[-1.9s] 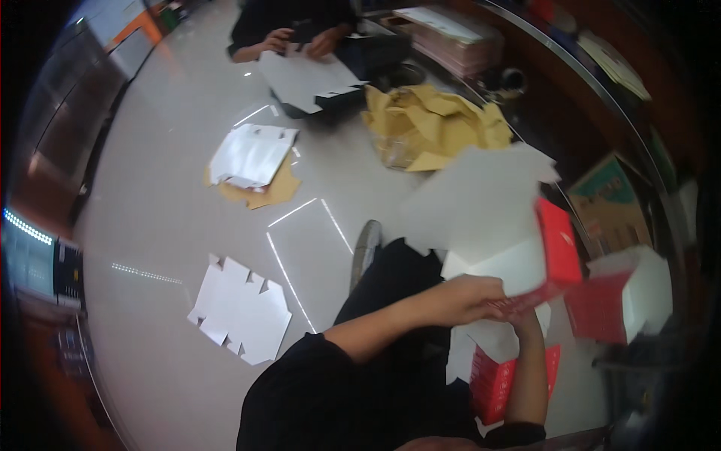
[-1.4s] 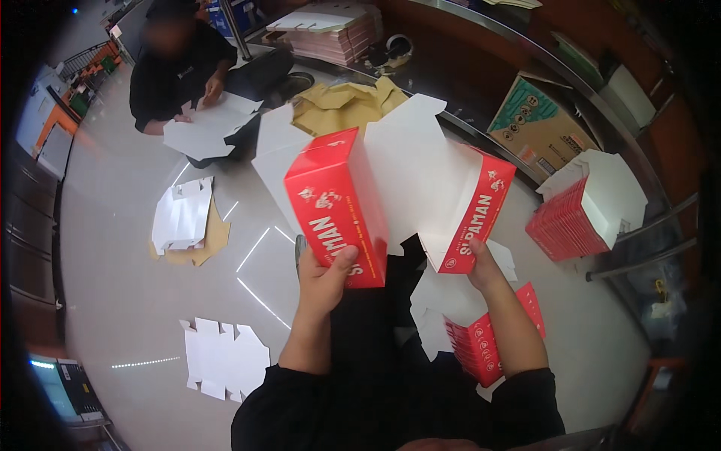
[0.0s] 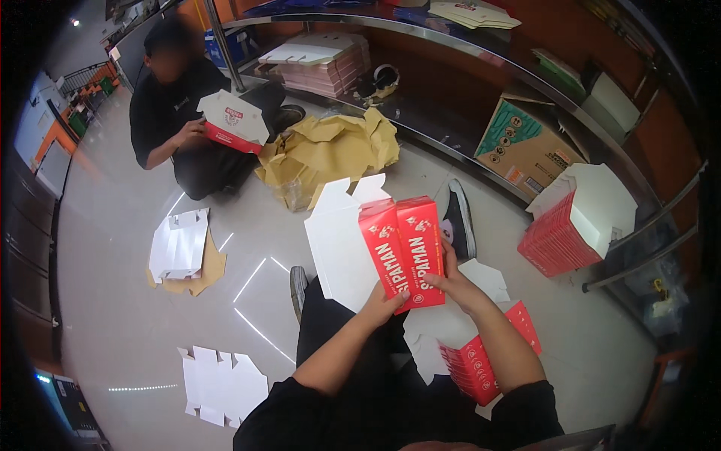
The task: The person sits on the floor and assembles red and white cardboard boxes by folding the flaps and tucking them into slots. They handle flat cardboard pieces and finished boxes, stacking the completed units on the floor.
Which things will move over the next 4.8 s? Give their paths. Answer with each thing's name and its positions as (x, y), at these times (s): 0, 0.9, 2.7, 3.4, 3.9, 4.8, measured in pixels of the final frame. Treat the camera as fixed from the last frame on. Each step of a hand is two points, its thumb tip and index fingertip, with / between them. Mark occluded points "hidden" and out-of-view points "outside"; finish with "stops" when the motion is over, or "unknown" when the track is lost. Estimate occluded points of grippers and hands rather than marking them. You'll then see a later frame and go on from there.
red and white cardboard box: (377, 250) (376, 248) (377, 249) (423, 206) (432, 208) (433, 212)
red and white cardboard box: (419, 250) (417, 250) (419, 251) (461, 226) (476, 223) (468, 228)
left hand: (410, 292)/(410, 269) (407, 292)/(409, 269) (409, 291)/(407, 269) (440, 251)/(437, 244) (454, 275)/(456, 257) (434, 262)/(439, 262)
right hand: (425, 276)/(438, 238) (423, 278)/(437, 237) (422, 277)/(441, 237) (453, 246)/(454, 229) (472, 239)/(463, 232) (457, 249)/(473, 229)

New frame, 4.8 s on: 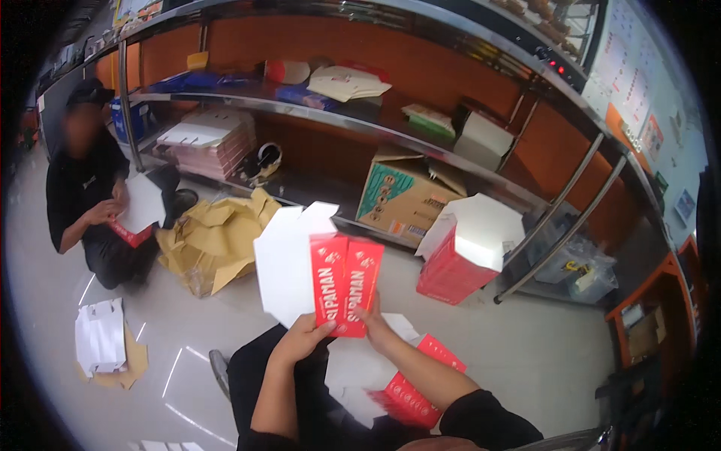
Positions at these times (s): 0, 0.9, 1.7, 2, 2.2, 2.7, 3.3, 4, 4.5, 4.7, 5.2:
red and white cardboard box: (323, 280) (323, 277) (315, 296) (306, 302) (314, 310) (312, 318) (315, 317) (352, 280) (351, 278) (346, 278) (339, 282)
red and white cardboard box: (360, 286) (368, 285) (359, 306) (351, 309) (349, 315) (348, 319) (347, 318) (383, 294) (381, 292) (377, 292) (369, 295)
left hand: (335, 323)/(340, 322) (325, 311)/(332, 309) (327, 328)/(305, 293) (323, 319)/(281, 271) (321, 325)/(295, 278) (326, 323)/(308, 302) (332, 327)/(315, 294) (337, 327)/(335, 311) (340, 319)/(335, 310) (340, 319)/(334, 311) (348, 322)/(330, 310)
right hand: (353, 307)/(366, 285) (363, 302)/(370, 283) (360, 308)/(367, 287) (355, 307)/(363, 282) (353, 310)/(362, 280) (347, 326)/(355, 281) (349, 331)/(356, 283) (392, 284)/(365, 287) (388, 284)/(365, 287) (385, 282)/(362, 288) (378, 284)/(353, 292)

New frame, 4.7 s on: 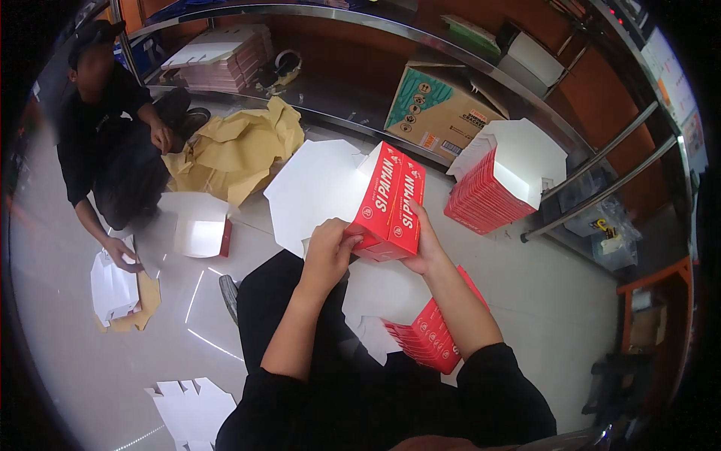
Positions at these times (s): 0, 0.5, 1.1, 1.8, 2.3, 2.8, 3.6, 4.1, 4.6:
red and white cardboard box: (370, 192) (361, 196) (374, 200) (386, 192) (340, 216) (340, 233) (302, 214) (328, 222) (324, 259)
red and white cardboard box: (403, 210) (394, 213) (407, 213) (420, 209) (354, 252) (347, 269) (318, 249) (355, 250) (367, 257)
left hand: (360, 239)/(353, 229) (368, 244)/(349, 229) (350, 241)/(352, 203) (376, 251)/(381, 222) (270, 220)/(292, 243) (275, 216)/(288, 244) (266, 215)/(278, 236) (294, 240)/(305, 241) (331, 254)/(332, 222)
right hand: (414, 200)/(386, 204) (406, 201)/(376, 208) (415, 200)/(387, 203) (433, 198)/(403, 195) (441, 218)/(434, 189) (416, 235)/(400, 200) (407, 236)/(419, 204) (403, 254)/(422, 197) (374, 306)/(378, 225)

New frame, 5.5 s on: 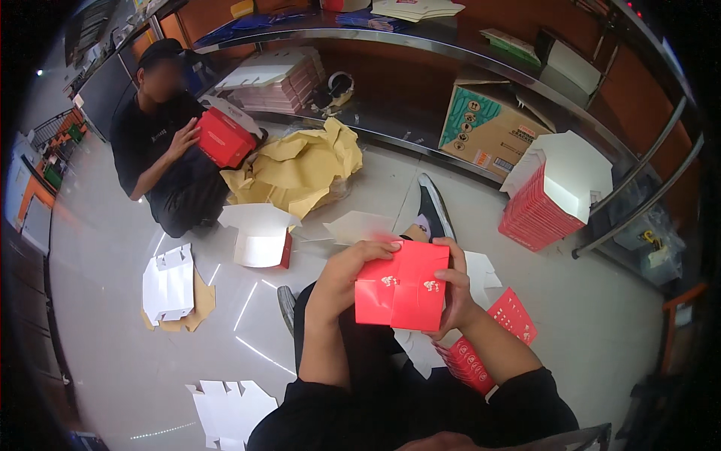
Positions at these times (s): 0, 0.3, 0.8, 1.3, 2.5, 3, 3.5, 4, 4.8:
red and white cardboard box: (377, 284) (377, 280) (401, 253) (434, 250) (415, 262) (429, 271) (422, 273) (434, 240) (440, 314)
red and white cardboard box: (420, 286) (419, 281) (430, 274) (453, 271) (424, 294) (432, 302) (426, 299) (457, 239) (456, 324)
short stack of nested red and white boxes: (471, 355) (471, 355) (471, 355) (471, 355) (471, 355) (471, 355) (471, 355) (471, 355) (494, 344)
left hand: (390, 282)/(391, 257) (388, 268)/(384, 247) (375, 259)/(367, 211) (399, 264)/(408, 226) (341, 260)/(362, 274) (371, 288)/(377, 275) (372, 288)/(366, 275) (446, 284)/(448, 269) (430, 375)/(442, 354)
right hand: (415, 332)/(437, 272) (417, 332)/(436, 266) (442, 303)/(461, 232) (504, 249)/(486, 218) (494, 245)/(477, 244) (490, 235)/(488, 267) (483, 233)/(482, 265) (540, 246)/(534, 234) (504, 305)/(493, 284)

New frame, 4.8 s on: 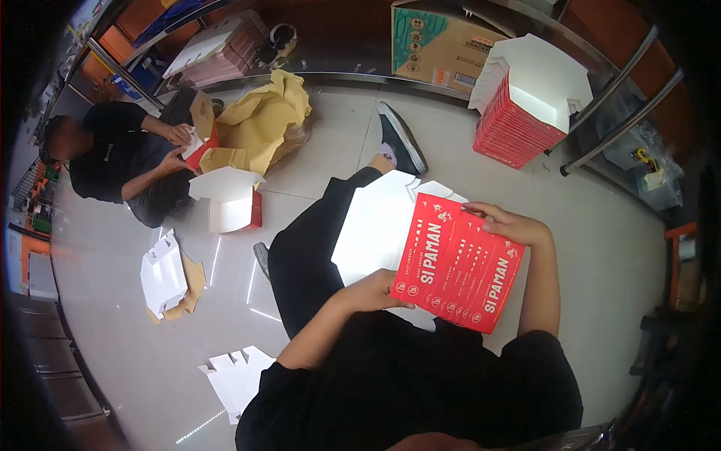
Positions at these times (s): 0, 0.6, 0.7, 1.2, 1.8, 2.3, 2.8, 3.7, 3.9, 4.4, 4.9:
red and white cardboard box: (412, 246) (411, 223) (414, 228) (417, 244) (424, 262) (417, 235) (409, 241) (408, 261) (409, 260) (403, 254) (409, 253)
red and white cardboard box: (431, 255) (425, 223) (432, 230) (437, 244) (442, 262) (434, 236) (427, 244) (427, 263) (428, 261) (422, 254) (428, 255)
short stack of nested red and white boxes: (475, 274) (468, 252) (473, 256) (479, 274) (472, 279) (474, 265) (473, 273) (484, 273) (485, 271) (483, 261) (475, 280)
left hand: (410, 314)/(422, 289) (420, 252)/(426, 245) (422, 268)/(429, 263) (424, 194)/(411, 162) (446, 221)/(453, 210) (429, 205)/(428, 179) (426, 209)/(436, 191) (432, 216)/(438, 208) (433, 220)/(443, 211) (442, 217)/(439, 204) (443, 218)/(447, 200)
right hand: (482, 228)/(468, 207) (470, 202)/(449, 185) (473, 209)/(451, 189) (483, 227)/(462, 209) (480, 232)/(465, 211) (511, 232)/(508, 192) (503, 282)/(503, 263) (519, 265)/(498, 253) (519, 263)/(497, 253) (520, 249)/(500, 244) (465, 238)/(458, 213)

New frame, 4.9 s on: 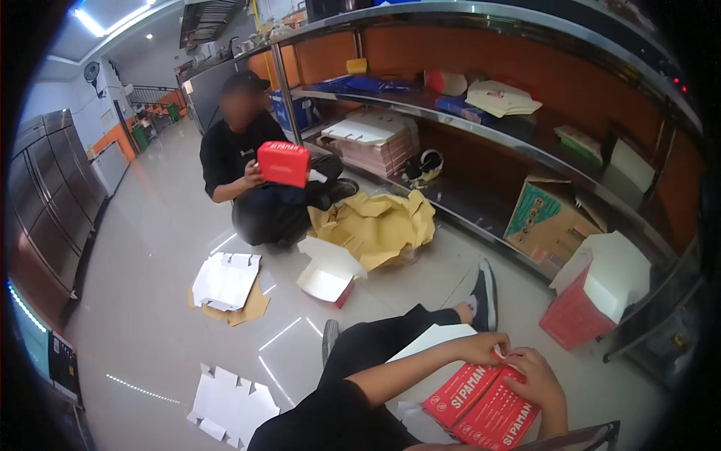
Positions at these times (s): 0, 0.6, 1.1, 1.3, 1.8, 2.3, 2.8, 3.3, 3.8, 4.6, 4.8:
red and white cardboard box: (455, 383) (449, 375) (445, 373) (449, 374) (460, 382) (453, 387) (469, 373) (524, 352) (518, 368) (484, 380) (493, 383)
red and white cardboard box: (469, 390) (458, 385) (455, 383) (460, 384) (472, 390) (465, 394) (479, 383) (516, 369) (512, 383) (484, 393) (489, 394)
short stack of nested red and white boxes: (501, 415) (494, 416) (496, 415) (495, 413) (502, 414) (497, 417) (500, 414) (481, 407) (467, 431) (460, 426) (461, 423)
left hand: (495, 364)/(503, 352) (477, 352)/(480, 348) (470, 351)/(473, 347) (476, 352)/(479, 349) (493, 362)/(494, 358) (492, 368)/(489, 360) (508, 357)/(510, 343) (471, 388)/(483, 354) (458, 410)/(472, 383) (457, 371)/(466, 335) (461, 369)/(468, 344)
right hand: (506, 382)/(509, 363) (493, 363)/(498, 362) (492, 374)/(490, 372) (492, 367)/(493, 365) (505, 355)/(509, 365) (497, 356)/(501, 363) (513, 344)/(509, 350) (545, 386)/(534, 386) (535, 371)/(541, 346) (484, 393)/(481, 375) (495, 388)/(503, 368)

